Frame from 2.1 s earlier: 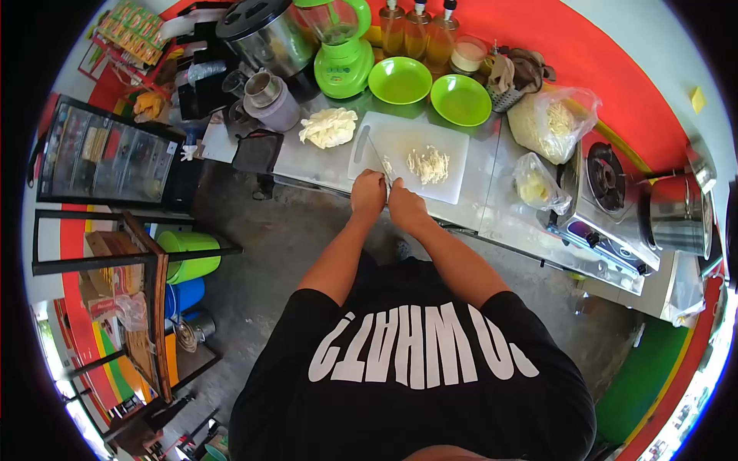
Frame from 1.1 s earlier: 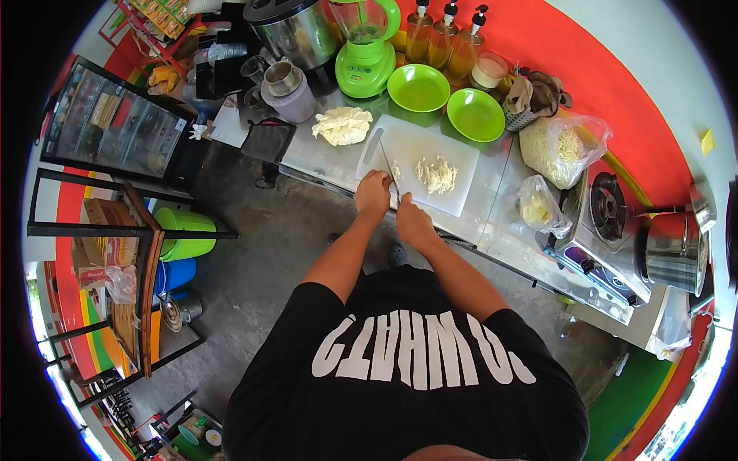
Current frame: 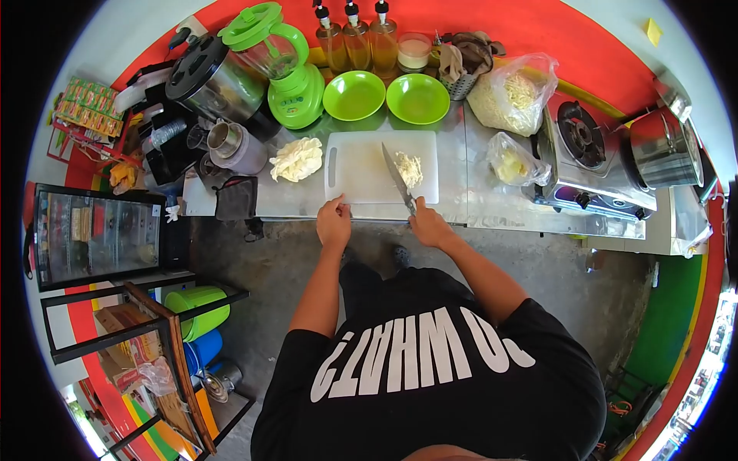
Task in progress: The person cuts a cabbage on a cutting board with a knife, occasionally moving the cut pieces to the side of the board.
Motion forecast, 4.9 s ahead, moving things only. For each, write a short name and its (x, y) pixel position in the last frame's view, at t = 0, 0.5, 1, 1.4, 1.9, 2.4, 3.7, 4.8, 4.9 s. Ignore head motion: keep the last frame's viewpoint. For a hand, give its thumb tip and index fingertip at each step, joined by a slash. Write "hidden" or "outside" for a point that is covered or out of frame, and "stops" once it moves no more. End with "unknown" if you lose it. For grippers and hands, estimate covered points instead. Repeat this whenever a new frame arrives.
kitchen knife: (398, 177) (393, 179) (348, 178) (330, 185) (314, 188) (330, 197) (333, 188) (377, 194) (379, 194)
cabbage leaf piece: hidden hidden hidden hidden hidden hidden (309, 178) (355, 182) (362, 179)
left hand: (347, 207)/(344, 196) (343, 210)/(341, 197) (288, 176)/(281, 162) (287, 167)/(284, 157) (278, 170)/(278, 157) (292, 172)/(287, 163) (316, 193)/(316, 192) (356, 192)/(361, 185) (360, 190)/(368, 184)
right hand: (412, 218)/(420, 208) (412, 217)/(418, 204) (373, 211)/(378, 196) (345, 207)/(350, 194) (333, 222)/(340, 209) (339, 224)/(350, 215) (344, 216)/(355, 214) (377, 234)/(388, 226) (379, 235)/(391, 226)

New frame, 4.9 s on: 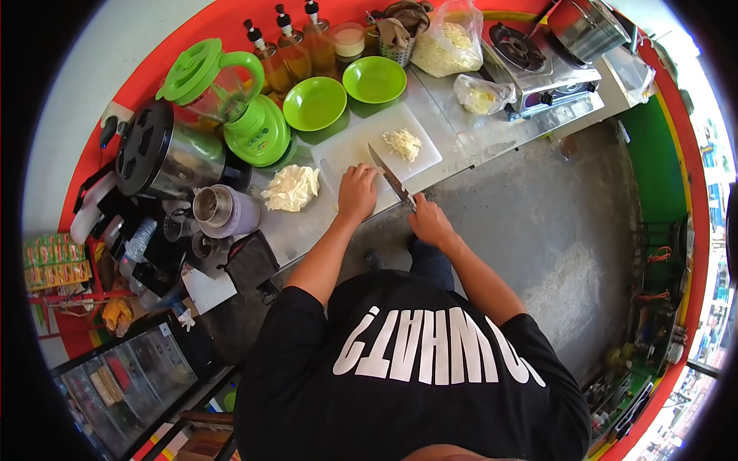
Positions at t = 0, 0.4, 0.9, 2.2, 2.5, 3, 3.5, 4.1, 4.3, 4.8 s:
kitchen knife: (391, 177) (386, 161) (384, 164) (379, 166) (381, 176) (379, 174) (378, 172) (374, 163) (376, 171) (375, 171)
right hand: (413, 212)/(417, 199) (402, 196)/(409, 190) (391, 199)/(402, 198) (385, 199)/(396, 197) (385, 207)/(396, 205) (387, 209)/(395, 203) (388, 209)/(394, 200) (383, 198)/(393, 194) (384, 203)/(393, 200) (385, 205)/(392, 199)

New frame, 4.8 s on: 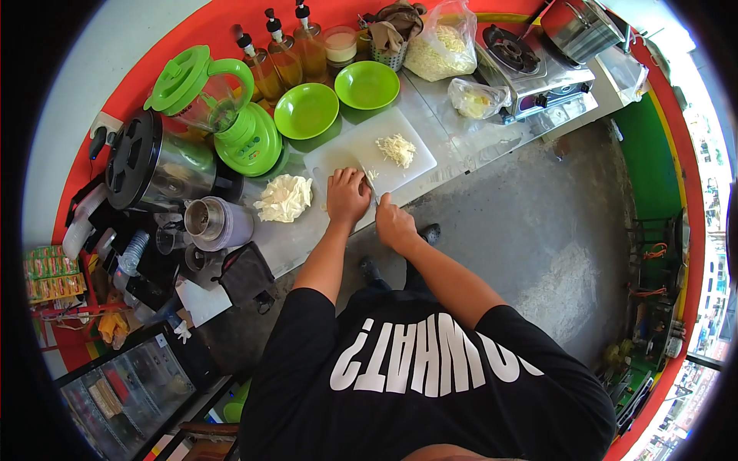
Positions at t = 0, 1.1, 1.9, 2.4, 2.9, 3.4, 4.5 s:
kitchen knife: (369, 179) (389, 162) (392, 166) (395, 171) (391, 173) (377, 171) (373, 169)
right hand: (380, 214)/(387, 208) (404, 197)/(413, 194) (425, 188)/(428, 181) (423, 197)/(430, 193) (414, 203)/(423, 200) (405, 205)/(408, 197) (397, 199)/(400, 194)

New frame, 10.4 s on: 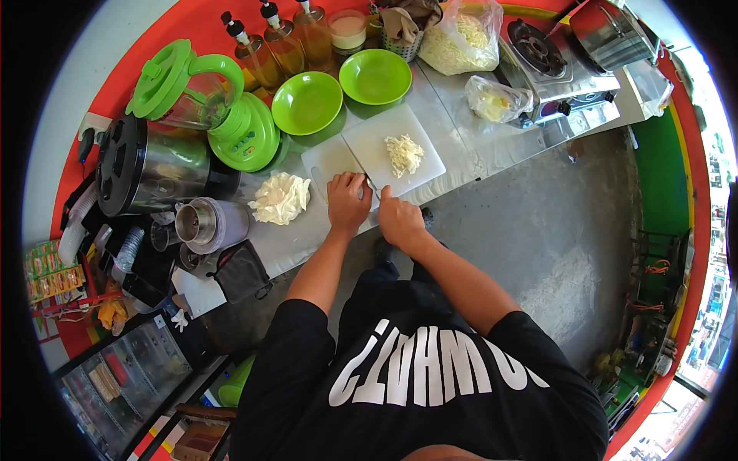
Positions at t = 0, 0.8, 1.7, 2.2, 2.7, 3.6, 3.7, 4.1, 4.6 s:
kitchen knife: (362, 167) (362, 167) (366, 171) (386, 163) (368, 165) (363, 162) stops
right hand: (389, 209)/(391, 199) (388, 213)/(390, 198) (399, 211)/(399, 201) (407, 210)/(412, 189) (399, 201)/(400, 191) (389, 197)/(390, 186) (390, 201)/(390, 189) stops

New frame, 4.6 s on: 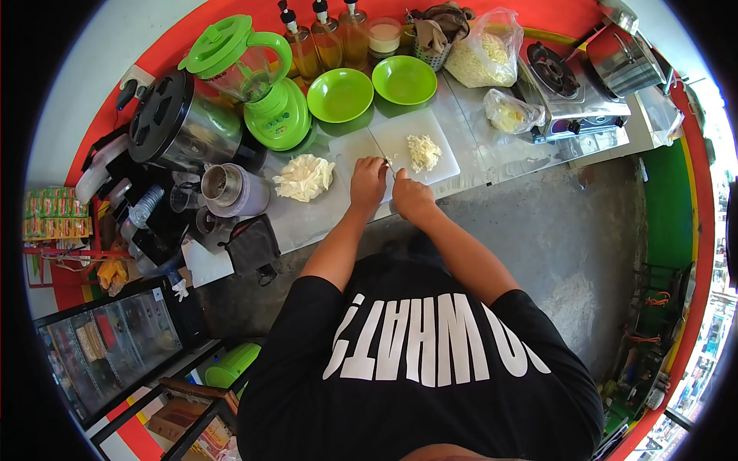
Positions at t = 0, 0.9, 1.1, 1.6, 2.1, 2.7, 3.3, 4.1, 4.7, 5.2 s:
kitchen knife: (384, 154) (386, 157) (387, 162) (386, 165) (381, 157) (380, 155) (384, 168) (383, 168) (379, 157) (402, 157)
left hand: (385, 168)/(384, 164) (379, 180)/(382, 169) (379, 180)/(382, 166) stops
right hand: (404, 195)/(405, 183) (404, 191)/(408, 185) (402, 197)/(407, 191) (401, 201)/(405, 193) (396, 205)/(402, 190) (396, 193)/(400, 184) (397, 209)/(403, 194) (396, 200)/(400, 194) (397, 197)/(401, 188) (410, 197)/(420, 192)

